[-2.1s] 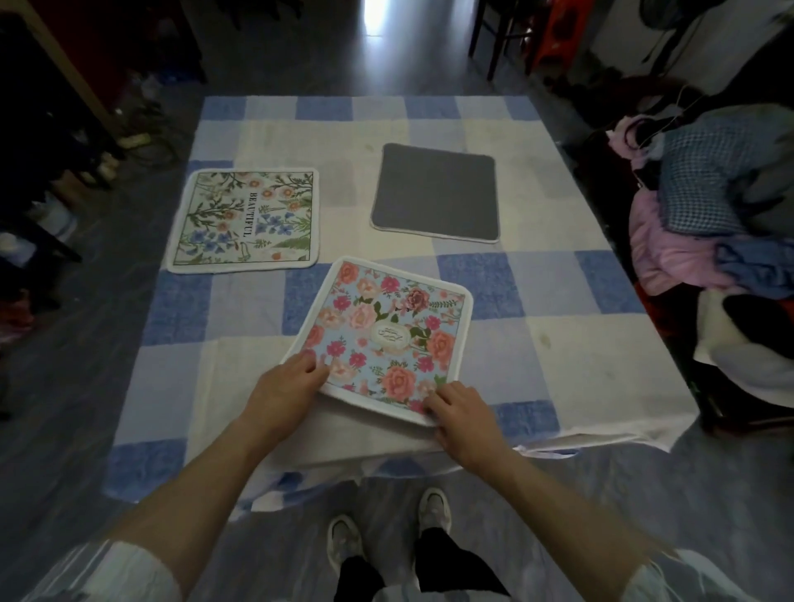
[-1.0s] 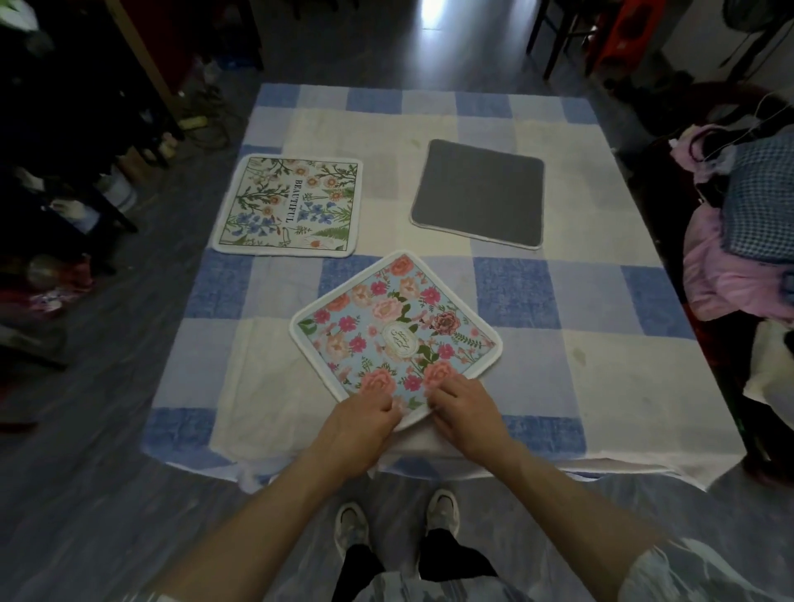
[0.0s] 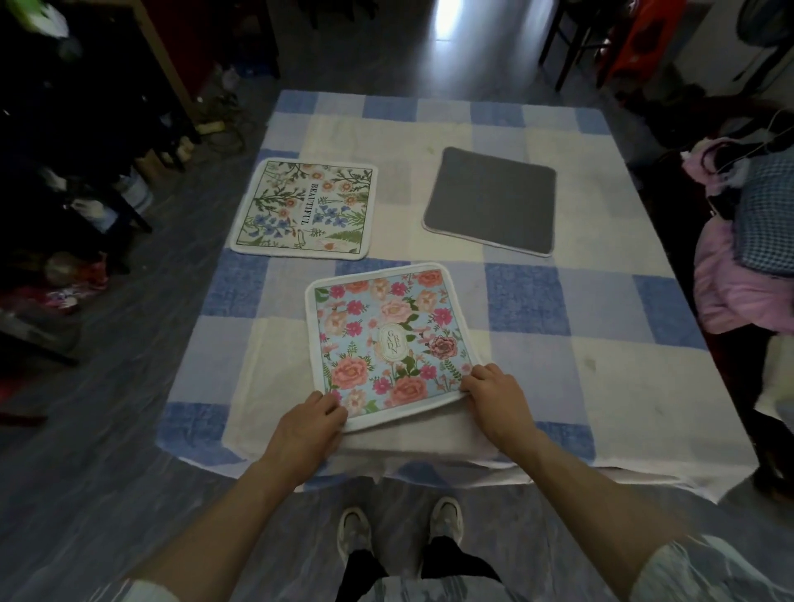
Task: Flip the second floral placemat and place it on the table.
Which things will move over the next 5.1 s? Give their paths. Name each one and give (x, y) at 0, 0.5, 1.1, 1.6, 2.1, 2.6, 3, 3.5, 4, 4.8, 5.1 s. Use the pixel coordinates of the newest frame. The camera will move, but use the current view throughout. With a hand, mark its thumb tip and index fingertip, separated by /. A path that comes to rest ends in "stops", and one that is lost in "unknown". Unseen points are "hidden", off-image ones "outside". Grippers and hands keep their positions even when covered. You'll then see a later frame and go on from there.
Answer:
blue placemat with pink roses: (391, 343) (440, 335) (438, 339) (439, 339) (440, 341) (442, 358) (448, 358) (441, 357) stops
left hand: (337, 436)/(334, 428) (371, 412)/(371, 400) (385, 413)/(371, 371) (384, 415)/(376, 385) (373, 411)/(372, 391) (378, 441)/(370, 408) (383, 373)/(369, 367) (390, 298)/(387, 285) (408, 311)/(402, 277) (407, 316)/(398, 279) (413, 302)/(402, 267)
right hand: (463, 393)/(464, 389) (509, 413)/(510, 408) (493, 418)/(509, 381) (495, 416)/(508, 384) (511, 411)/(515, 410) (504, 446)/(518, 434) (511, 388)/(519, 370) (501, 329)/(509, 315) (464, 318)/(481, 283) (465, 324)/(482, 287) (471, 311)/(490, 278)

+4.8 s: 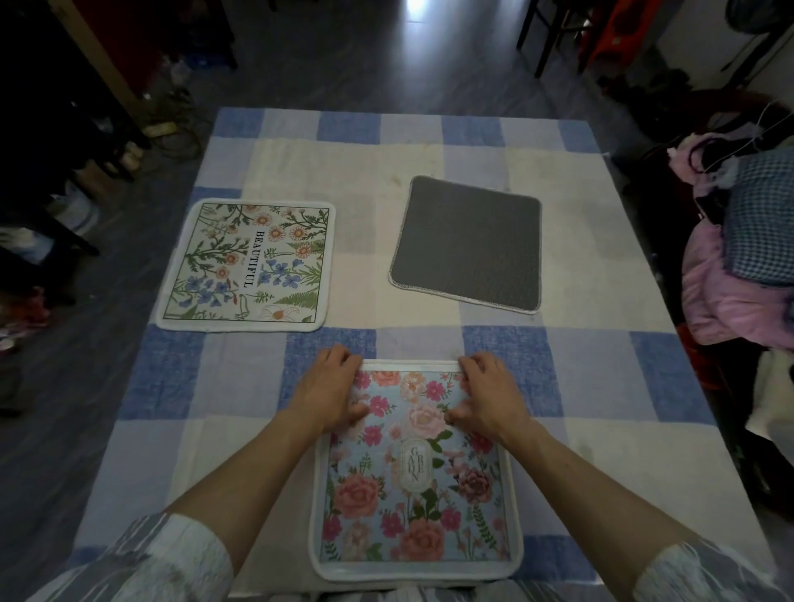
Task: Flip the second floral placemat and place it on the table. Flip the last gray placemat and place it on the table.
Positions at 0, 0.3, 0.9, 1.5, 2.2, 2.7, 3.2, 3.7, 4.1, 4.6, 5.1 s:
left hand: (372, 407)/(362, 358) (377, 396)/(365, 348) (447, 376)/(432, 325) (585, 455)/(541, 404) (745, 595)/(687, 543) outside/(780, 439) outside/(756, 340) (696, 256)/(660, 243) (630, 239)/(600, 232) (613, 239)/(585, 242) (563, 265)/(539, 271)
right hand: (442, 415)/(460, 362) (447, 402)/(469, 355) (509, 373)/(528, 328) (633, 434)/(631, 377) outside outside outside (780, 240)/(770, 199) (687, 194)/(672, 167) (620, 181)/(595, 163) (574, 198)/(547, 185)

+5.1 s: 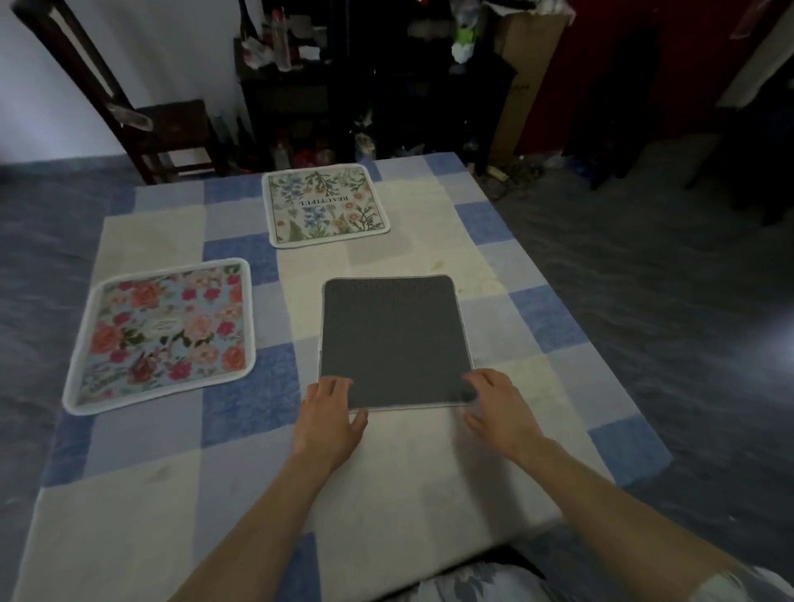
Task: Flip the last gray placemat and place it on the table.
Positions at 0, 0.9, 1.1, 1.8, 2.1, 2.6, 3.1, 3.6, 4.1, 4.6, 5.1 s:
gray-backed white floral placemat: (393, 340) (395, 336) (394, 325) (412, 328) (437, 371) (495, 525) (455, 563) (426, 510) (408, 438) (394, 428) (395, 429)
left hand: (364, 410)/(350, 385) (342, 398)/(342, 392) (335, 389)/(337, 383) (336, 356)/(339, 349) (353, 360)/(357, 348) (421, 573)/(434, 564) outside (324, 517)/(329, 501) (327, 374)/(337, 361) (328, 354)/(330, 345) (344, 368)/(339, 353)
right hand: (467, 413)/(467, 375) (456, 403)/(447, 386) (460, 386)/(453, 375) (494, 346)/(491, 342) (554, 339)/(551, 333) (666, 468)/(670, 462) (627, 539)/(629, 539) (538, 433)/(535, 432) (478, 339)/(478, 337) (448, 346)/(440, 333) (450, 353)/(443, 328)

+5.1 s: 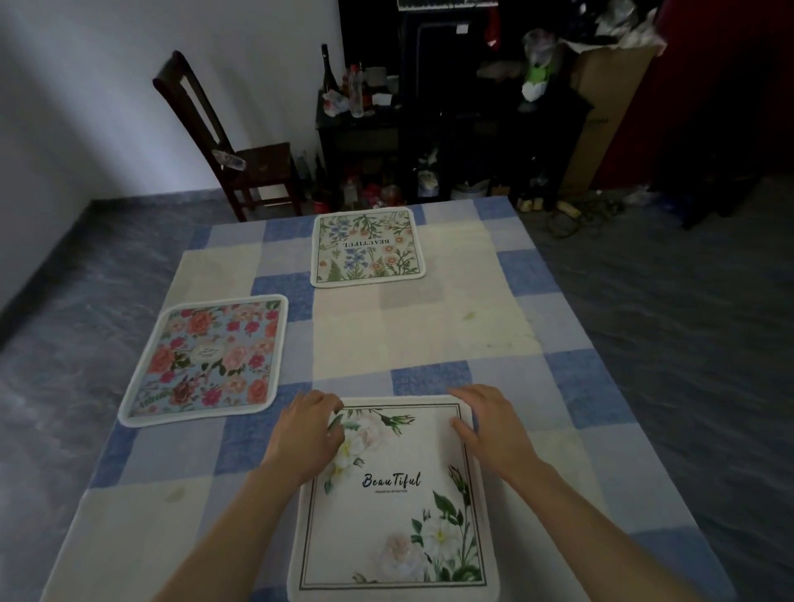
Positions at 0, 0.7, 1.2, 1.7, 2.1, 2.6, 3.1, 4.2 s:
gray-backed white floral placemat: (392, 489) (387, 498) (384, 498) (378, 506) (372, 524) (374, 521) (377, 521) (373, 530)
left hand: (341, 421)/(340, 404) (325, 577)/(329, 536) (316, 597)/(327, 578) outside outside outside/(297, 546) outside/(309, 570) outside/(306, 579)
right hand: (452, 418)/(450, 390) (432, 545)/(429, 514) outside/(434, 585) outside/(455, 599) outside outside/(459, 545) outside/(462, 535) outside/(459, 553)

